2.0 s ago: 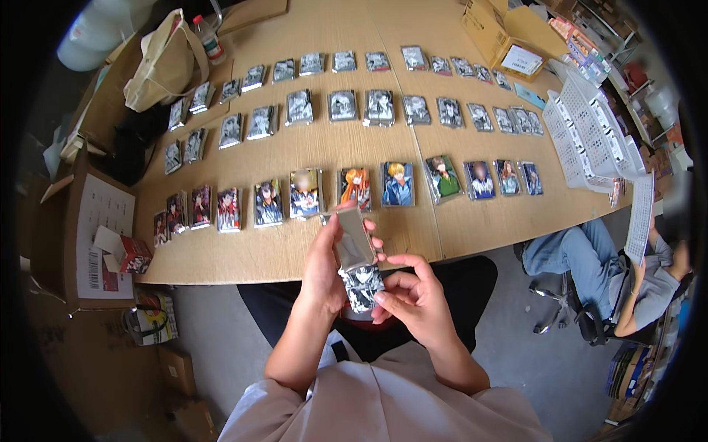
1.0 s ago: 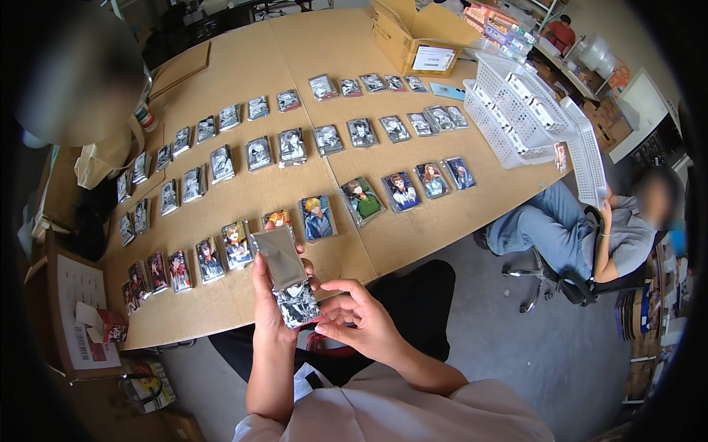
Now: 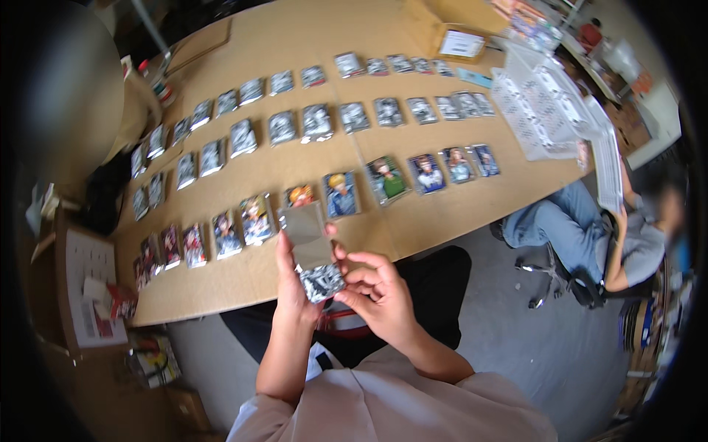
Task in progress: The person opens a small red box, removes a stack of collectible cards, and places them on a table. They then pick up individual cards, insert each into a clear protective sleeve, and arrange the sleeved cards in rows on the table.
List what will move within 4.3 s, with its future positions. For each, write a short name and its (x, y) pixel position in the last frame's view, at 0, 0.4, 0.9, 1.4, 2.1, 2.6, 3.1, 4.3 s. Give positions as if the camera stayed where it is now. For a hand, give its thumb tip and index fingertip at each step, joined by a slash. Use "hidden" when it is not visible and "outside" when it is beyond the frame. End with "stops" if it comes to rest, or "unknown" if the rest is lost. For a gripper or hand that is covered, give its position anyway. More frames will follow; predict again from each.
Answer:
black-and-white card with red trim: (321, 282) hidden hidden hidden (322, 279) (336, 296) (333, 300) hidden
opened silver foil sleeve: (306, 235) (332, 251) (314, 265) (336, 260) (308, 261) (312, 264) (319, 267) (289, 287)
left hand: (276, 231)/(306, 207) (310, 254)/(335, 225) (277, 261)/(302, 235) (308, 244)/(322, 234) (277, 249)/(283, 242) (283, 243)/(285, 231) (292, 250)/(304, 237) (263, 275)/(279, 256)
right hand: (338, 292)/(348, 257) (355, 281)/(368, 251) (355, 288)/(339, 273) (357, 278)/(357, 256) (342, 288)/(342, 281) (356, 300)/(357, 289) (348, 309)/(351, 298) (417, 69)/(429, 68)

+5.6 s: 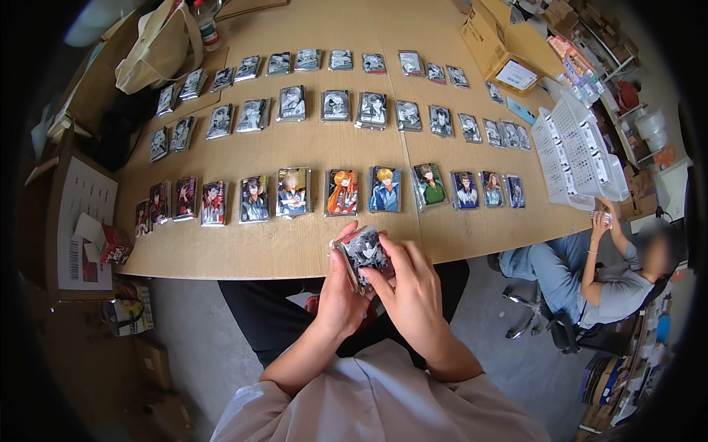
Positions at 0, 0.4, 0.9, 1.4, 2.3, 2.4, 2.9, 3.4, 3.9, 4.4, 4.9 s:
stack of black-and-white cards: (367, 255) (359, 286) (382, 272) (492, 101) (477, 82) stops
silver foil pack with white label: hidden hidden hidden hidden hidden hidden hidden hidden hidden (71, 265) (266, 289)
left hand: (327, 248)/(352, 224) (331, 259)/(364, 247) (354, 249)/(385, 238) (322, 270)/(323, 258) (324, 272)/(325, 260) (331, 270)/(330, 266) (291, 270)/(286, 267) (97, 240)/(98, 228) (108, 234)/(105, 222) (74, 266)/(66, 253) (248, 271)/(251, 255)
right hand: (367, 270)/(385, 237) (363, 324)/(355, 258) (394, 284)/(372, 232) (493, 119)/(490, 81) (493, 95)/(481, 62) (501, 94)/(492, 63) (412, 260)/(411, 244) (369, 275)/(368, 258) (432, 260)/(435, 249) (476, 170)/(498, 140) (361, 242)/(367, 227)

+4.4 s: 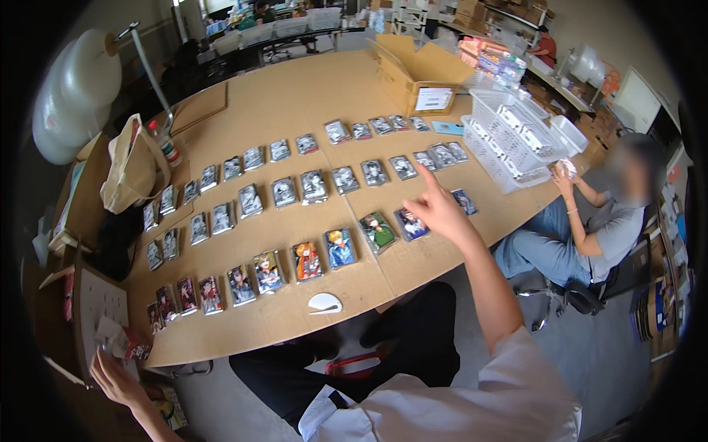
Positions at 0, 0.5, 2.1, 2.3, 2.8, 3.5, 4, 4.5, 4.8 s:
white round letter opener: (324, 304) (326, 302) (352, 328) (354, 328) (354, 325) (308, 313) (315, 299) stops
silver foil pack with white label: (101, 356) (270, 354) (314, 336) (317, 336) (330, 341) (367, 359) (315, 348) (346, 330) (337, 338)
left hand: (104, 357)/(95, 346) (250, 342)/(251, 330) (314, 330)/(306, 316) (317, 331)/(309, 317) (340, 343)/(334, 326) (369, 360)/(368, 347) (327, 364)/(316, 331) (332, 344)/(329, 345) (316, 351)/(317, 352)
right hand: (408, 202)/(420, 167) (333, 296)/(335, 282) (354, 323)/(354, 318) (355, 323)/(355, 318) (355, 320)/(355, 318) (316, 308)/(317, 302) (325, 313)/(327, 301) (362, 311)/(358, 314) (355, 314)/(352, 312)

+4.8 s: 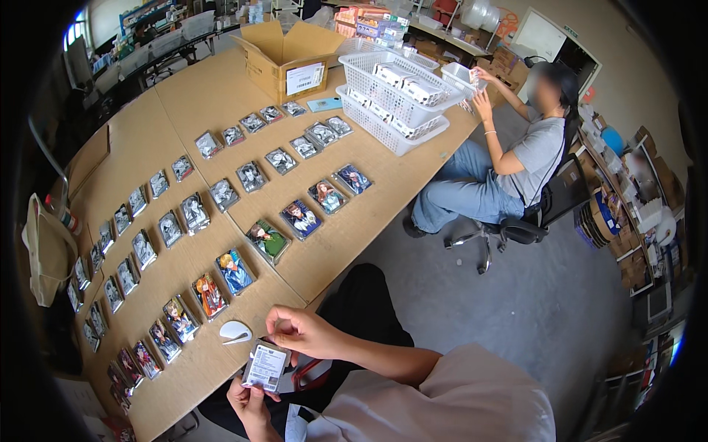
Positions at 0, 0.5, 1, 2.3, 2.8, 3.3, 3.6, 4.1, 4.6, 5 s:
silver foil pack with white label: (267, 366) (257, 363) (256, 365) (218, 369) (217, 374) (221, 355) (230, 347) (227, 348) (214, 350) (210, 356)
black-and-white portrait card: hidden hidden hidden (253, 397) (249, 399) (251, 382) (262, 375) (261, 380) (245, 381) (242, 383)
left hand: (253, 385)/(258, 383) (236, 376)/(245, 380) (236, 377)/(245, 388) (186, 372)/(193, 347) (185, 375)/(196, 353) (193, 355)/(203, 329) (204, 341)/(217, 323) (197, 341)/(211, 321) (186, 351)/(198, 320) (183, 357)/(193, 327)
right hand: (271, 337)/(267, 335) (273, 340)/(266, 338) (267, 346)/(265, 348) (273, 405)/(272, 395) (272, 406)/(266, 398) (275, 393)/(273, 385) (281, 386)/(277, 379) (280, 394)/(284, 373) (267, 395)/(264, 382) (267, 396)/(265, 386)

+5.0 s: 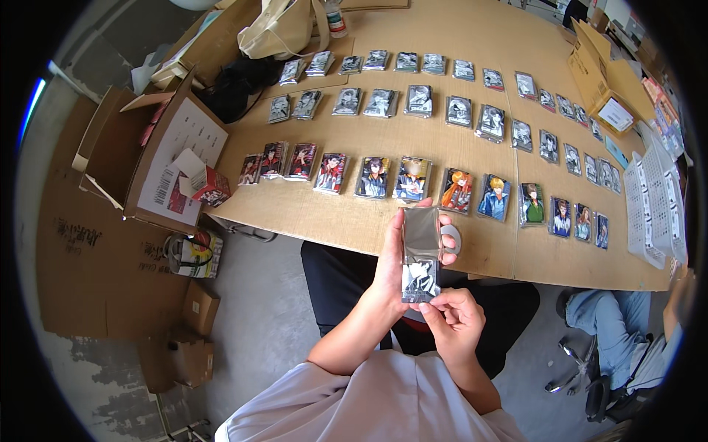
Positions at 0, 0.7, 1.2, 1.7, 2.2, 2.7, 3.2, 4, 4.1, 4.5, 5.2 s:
silver foil pack with white label: (420, 233) (380, 219) (412, 220) (471, 227) (489, 232) (488, 235) (483, 224) (474, 219) (474, 215) (474, 206) (430, 213)
black-and-white portrait card: (419, 280) (385, 265) (412, 269) (464, 276) (484, 277) (483, 284) (477, 278) (470, 268) (470, 265) (467, 258) (436, 260)
left hand: (397, 209)/(431, 199) (351, 199)/(389, 185) (382, 194)/(424, 186) (460, 206)/(480, 198) (482, 209)/(493, 203) (480, 210)/(494, 203) (467, 199)/(485, 185) (456, 191)/(481, 184) (455, 191)/(483, 185) (432, 207)/(471, 207) (423, 204)/(440, 200)
right hand: (420, 307)/(431, 300) (411, 298)/(426, 267) (425, 293)/(439, 264) (472, 292)/(490, 265) (491, 297)/(508, 270) (491, 300)/(507, 275) (481, 298)/(495, 274) (477, 290)/(493, 269) (477, 289)/(494, 267) (472, 278)/(490, 255) (446, 275)/(452, 255)

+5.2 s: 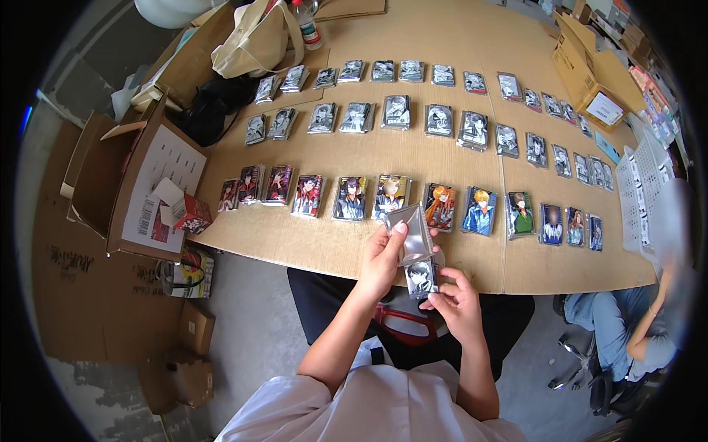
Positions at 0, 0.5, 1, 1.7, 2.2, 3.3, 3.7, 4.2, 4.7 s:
silver foil pack with white label: (410, 233) (410, 227) (401, 232) (398, 224) hidden hidden hidden hidden hidden
black-and-white portrait card: (420, 278) (428, 260) (411, 238) (414, 235) (415, 234) (413, 236) (411, 238) (503, 217) (507, 227)
left hand: (402, 224)/(421, 218) (399, 225)/(414, 216) (396, 225)/(419, 221) (398, 224)/(416, 225) (409, 234)/(418, 226) (405, 237)/(411, 222) (403, 240)/(407, 224) (409, 242)/(416, 233) (420, 255)/(423, 252)
right hand: (431, 294)/(437, 273) (438, 283)/(444, 265) (423, 257)/(431, 248) (432, 245)/(424, 257) (434, 246)/(427, 252) (431, 255)/(431, 242) (433, 256)/(428, 252) (514, 241)/(510, 235) (519, 251)/(514, 248)

